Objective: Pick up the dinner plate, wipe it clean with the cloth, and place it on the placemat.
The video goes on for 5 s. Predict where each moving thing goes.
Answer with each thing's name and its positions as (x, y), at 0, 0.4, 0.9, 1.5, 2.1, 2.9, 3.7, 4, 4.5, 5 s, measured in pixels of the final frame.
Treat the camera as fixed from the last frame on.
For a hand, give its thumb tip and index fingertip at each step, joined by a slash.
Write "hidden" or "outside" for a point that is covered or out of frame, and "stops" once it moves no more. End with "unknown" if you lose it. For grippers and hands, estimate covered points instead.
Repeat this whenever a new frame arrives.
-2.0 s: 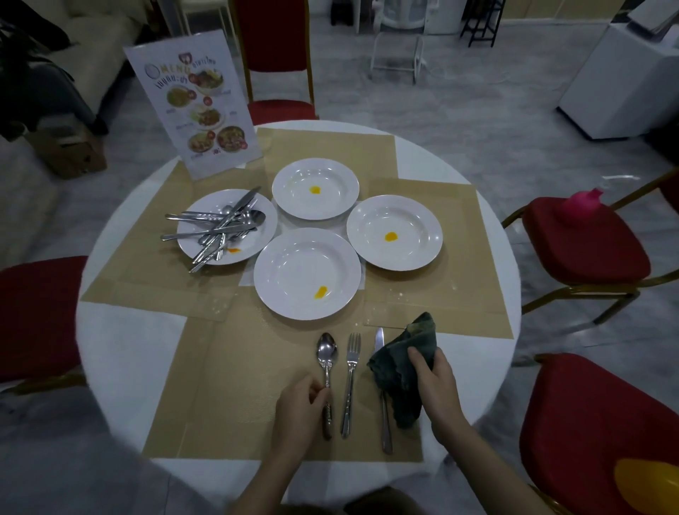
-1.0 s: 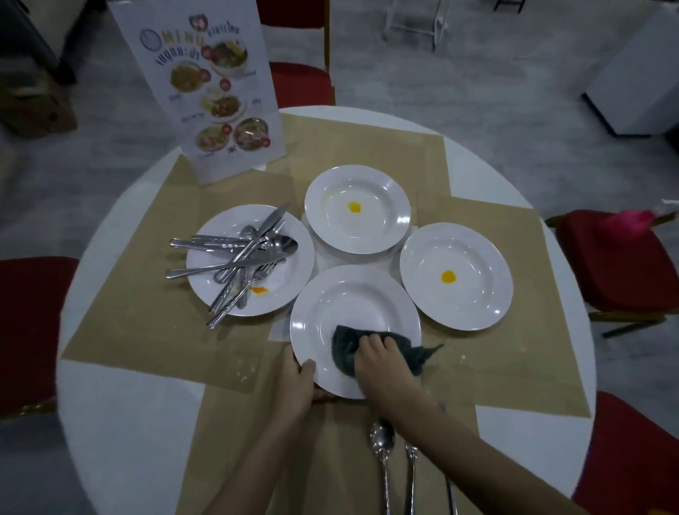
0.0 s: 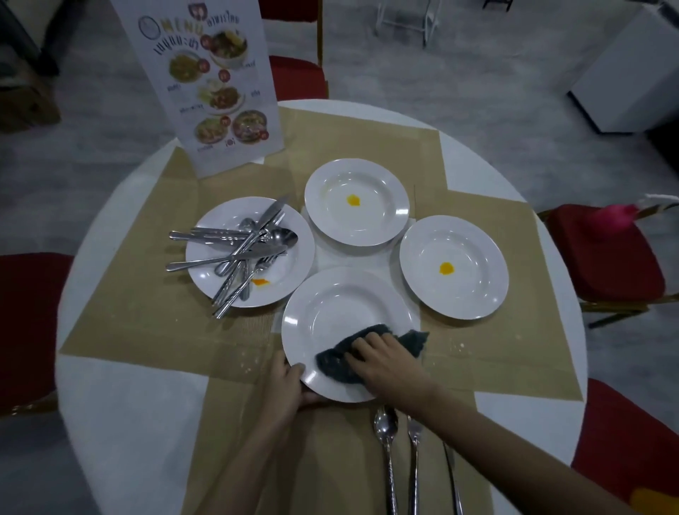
white dinner plate: (351, 334) (373, 350) (331, 387) (311, 391) (303, 394) (349, 403) (354, 394) (312, 388) (318, 386) (355, 393)
dark green cloth: (363, 350) (406, 332) (388, 356) (303, 414) (334, 431) (374, 365) (319, 387) (379, 362) (346, 420) (322, 410)
left hand: (306, 364)/(305, 341) (321, 374)/(327, 355) (267, 413)/(275, 390) (231, 428)/(242, 407) (236, 418)/(247, 416) (286, 429)/(295, 421) (302, 437)/(304, 418) (254, 436)/(258, 418) (260, 440)/(265, 422) (294, 435)/(304, 415)
right hand: (372, 377)/(360, 361) (406, 365)/(400, 336) (394, 377)/(382, 356) (291, 449)/(270, 415) (339, 459)/(321, 430) (375, 384)/(356, 344) (311, 399)/(298, 362) (391, 394)/(365, 362) (347, 445)/(317, 428) (321, 420)/(299, 395)

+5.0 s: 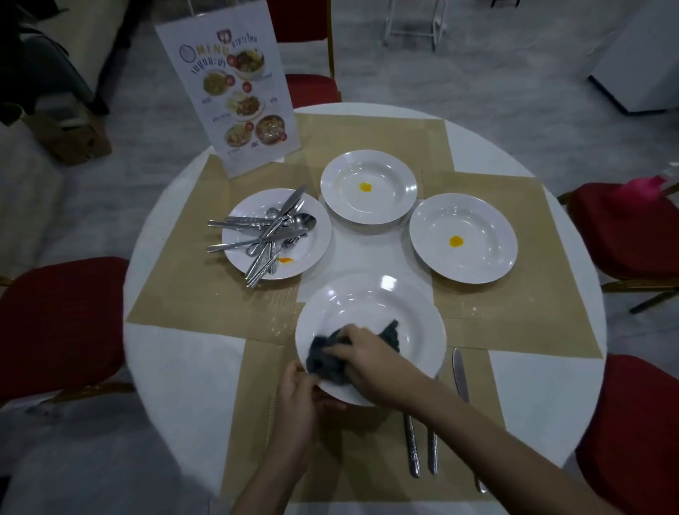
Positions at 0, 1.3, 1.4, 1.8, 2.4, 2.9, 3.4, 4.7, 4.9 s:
white dinner plate: (370, 339) (365, 343) (338, 345) (377, 359) (366, 374) (317, 397) (321, 391) (323, 396) (323, 396)
dark green cloth: (342, 353) (346, 357) (367, 370) (349, 350) (339, 380) (416, 375) (441, 399) (532, 368) (532, 335)
left hand: (318, 371)/(326, 356) (311, 373)/(317, 364) (286, 377)/(293, 368) (329, 385)/(334, 374) (315, 404)/(323, 390) (260, 434)/(264, 414) (272, 436)/(274, 422) (454, 399)/(465, 395) (454, 363)/(460, 359)
right hand: (341, 360)/(321, 341) (346, 376)/(328, 357) (373, 386)/(347, 374) (351, 354)/(339, 336) (335, 391)/(321, 368) (427, 378)/(403, 372) (453, 375)/(443, 364) (532, 347)/(519, 343) (530, 319)/(520, 318)

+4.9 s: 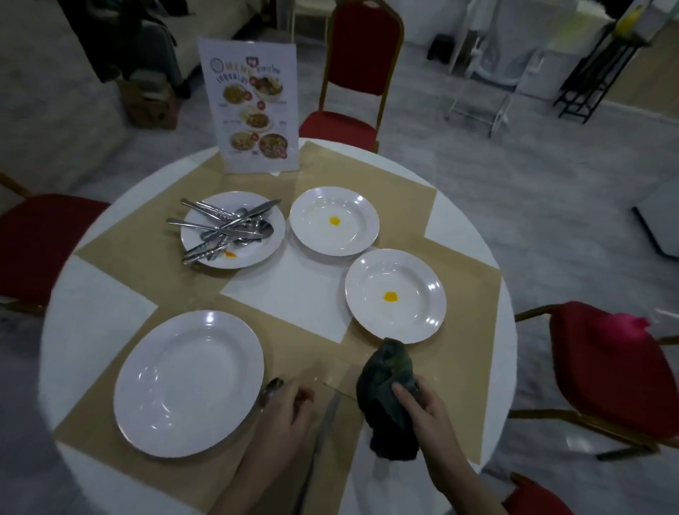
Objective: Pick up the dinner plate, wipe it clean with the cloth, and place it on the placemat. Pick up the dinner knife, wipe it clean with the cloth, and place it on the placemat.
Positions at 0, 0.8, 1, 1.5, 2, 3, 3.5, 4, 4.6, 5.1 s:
dark green cloth: (388, 399) (380, 309) (383, 318) (392, 308) (381, 284) (314, 272) (317, 270) (356, 260) (450, 287) (469, 293)
silver dinner knife: (216, 229) (216, 229) (216, 229) (216, 229) (216, 229) (216, 229) (217, 231) (334, 267) (453, 300) (472, 313)
left hand: (310, 397)/(317, 396) (344, 339)/(350, 332) (339, 339)/(344, 334) (354, 338)/(358, 332) (351, 307)/(351, 299) (211, 241)/(213, 219) (207, 231)/(212, 224) (347, 283)/(360, 284) (467, 302)/(485, 304) (483, 311)/(504, 312)
right hand: (392, 383)/(387, 379) (381, 304)/(372, 300) (380, 308)/(372, 307) (389, 299)/(383, 299) (370, 274)/(367, 273) (305, 259)/(303, 260) (309, 255)/(307, 257) (355, 258)/(346, 257) (444, 272)/(431, 291) (461, 279)/(451, 292)

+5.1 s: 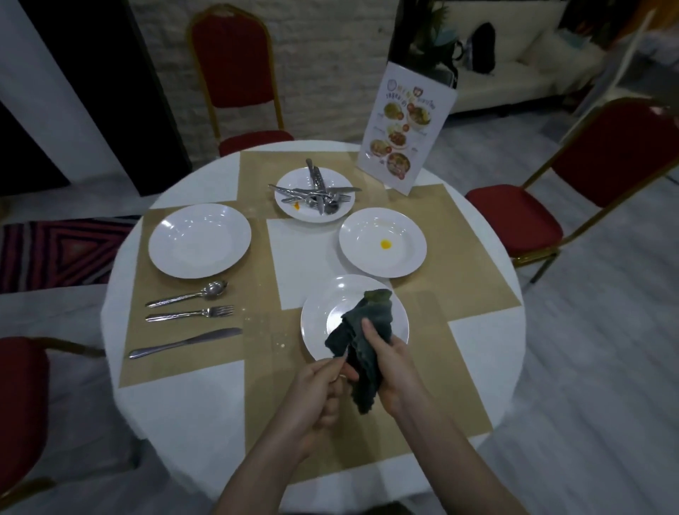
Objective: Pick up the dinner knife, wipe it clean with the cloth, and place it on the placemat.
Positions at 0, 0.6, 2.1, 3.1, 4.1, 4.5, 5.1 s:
dark green cloth: (361, 343) (396, 355) (444, 344) (500, 361) (488, 360) (483, 363) (472, 360)
silver dinner knife: (344, 359) (397, 329) (459, 358) (455, 383) (418, 396) stops
left hand: (343, 358)/(355, 376) (391, 358)/(396, 380) (451, 364)/(464, 386) (449, 399)/(455, 406) (414, 401)/(417, 411) (414, 396)/(419, 407) (418, 395)/(416, 400)
right hand: (361, 321)/(350, 329) (397, 331)/(383, 339) (444, 322)/(435, 329) (503, 340)/(493, 342) (491, 337)/(480, 340) (487, 340)/(476, 343) (475, 334)/(464, 336)

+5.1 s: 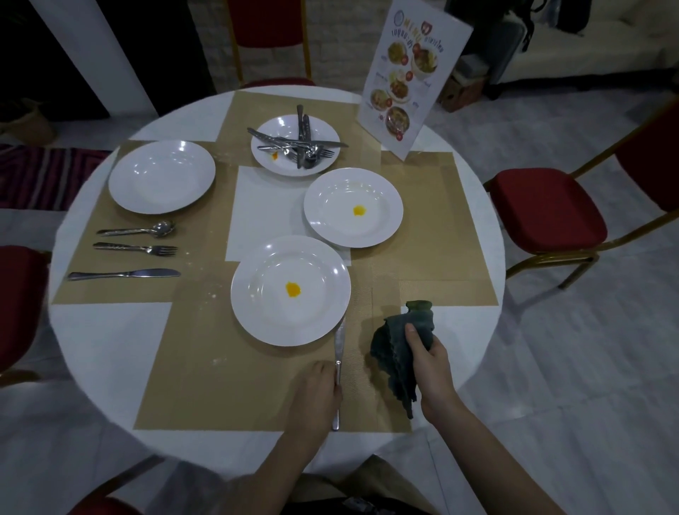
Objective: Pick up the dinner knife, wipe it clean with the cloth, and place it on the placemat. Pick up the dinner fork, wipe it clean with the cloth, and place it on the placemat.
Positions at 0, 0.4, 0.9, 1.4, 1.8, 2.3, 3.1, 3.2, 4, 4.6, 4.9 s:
dark green cloth: (400, 351) (402, 349) (356, 291) (295, 204) (281, 196) (285, 198) (306, 253) (314, 278) (363, 323) (343, 325) (364, 320)
silver dinner fork: (273, 140) (273, 140) (273, 140) (273, 140) (273, 140) (280, 146) (289, 236) (301, 256) (349, 332) (332, 334) (353, 340)
left hand: (336, 375)/(334, 379) (335, 375)/(332, 383) (278, 330)/(274, 339) (250, 194)/(248, 200) (267, 148)/(280, 143) (262, 158)/(269, 153) (279, 241)/(291, 241) (294, 267)/(300, 270) (342, 345)/(343, 368) (330, 340)/(332, 365) (347, 353)/(349, 379)
right hand: (408, 324)/(401, 324) (410, 322)/(403, 322) (370, 268)/(353, 272) (307, 189)/(293, 193) (294, 182)/(285, 185) (299, 184)/(288, 189) (316, 239)/(303, 243) (316, 259)/(305, 266) (364, 296)/(354, 304) (344, 299)/(334, 308) (369, 293)/(357, 303)

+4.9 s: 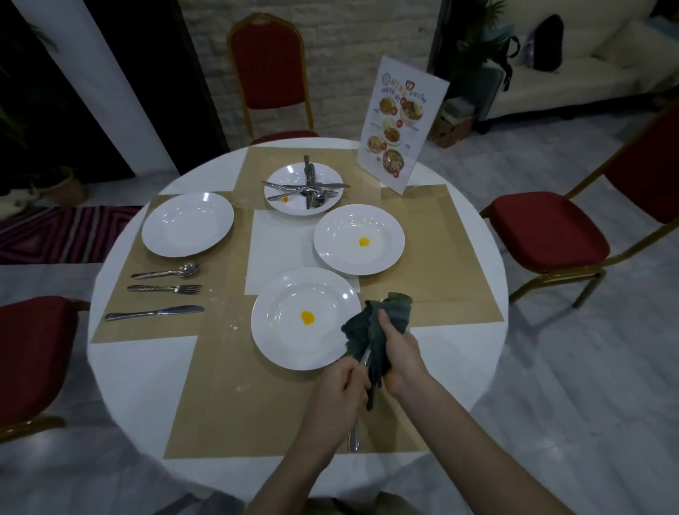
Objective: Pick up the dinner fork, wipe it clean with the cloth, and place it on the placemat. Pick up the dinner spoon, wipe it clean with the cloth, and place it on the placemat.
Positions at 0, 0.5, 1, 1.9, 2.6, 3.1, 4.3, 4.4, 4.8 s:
dark green cloth: (375, 338) (371, 348) (363, 343) (457, 381) (429, 357) (316, 264) (291, 241) (291, 243) (310, 249)
silver dinner fork: (366, 357) (362, 370) (349, 351) (371, 382) (377, 384) (377, 384) hidden hidden hidden
silver dinner spoon: hidden hidden hidden hidden hidden hidden (271, 187) (265, 187) (285, 234)
left hand: (361, 367)/(365, 390) (358, 376)/(358, 399) (344, 358)/(348, 380) (366, 406)/(378, 420) (364, 384)/(361, 402) (272, 287)/(276, 296) (274, 194)/(277, 200) (268, 192)/(272, 199) (279, 243)/(288, 250)
right hand: (377, 312)/(367, 323) (371, 323)/(360, 333) (357, 316)/(351, 328) (464, 354)/(453, 360) (434, 331)/(425, 332) (319, 245)/(316, 245) (302, 223)/(295, 228) (303, 225)/(294, 228) (325, 232)/(310, 234)

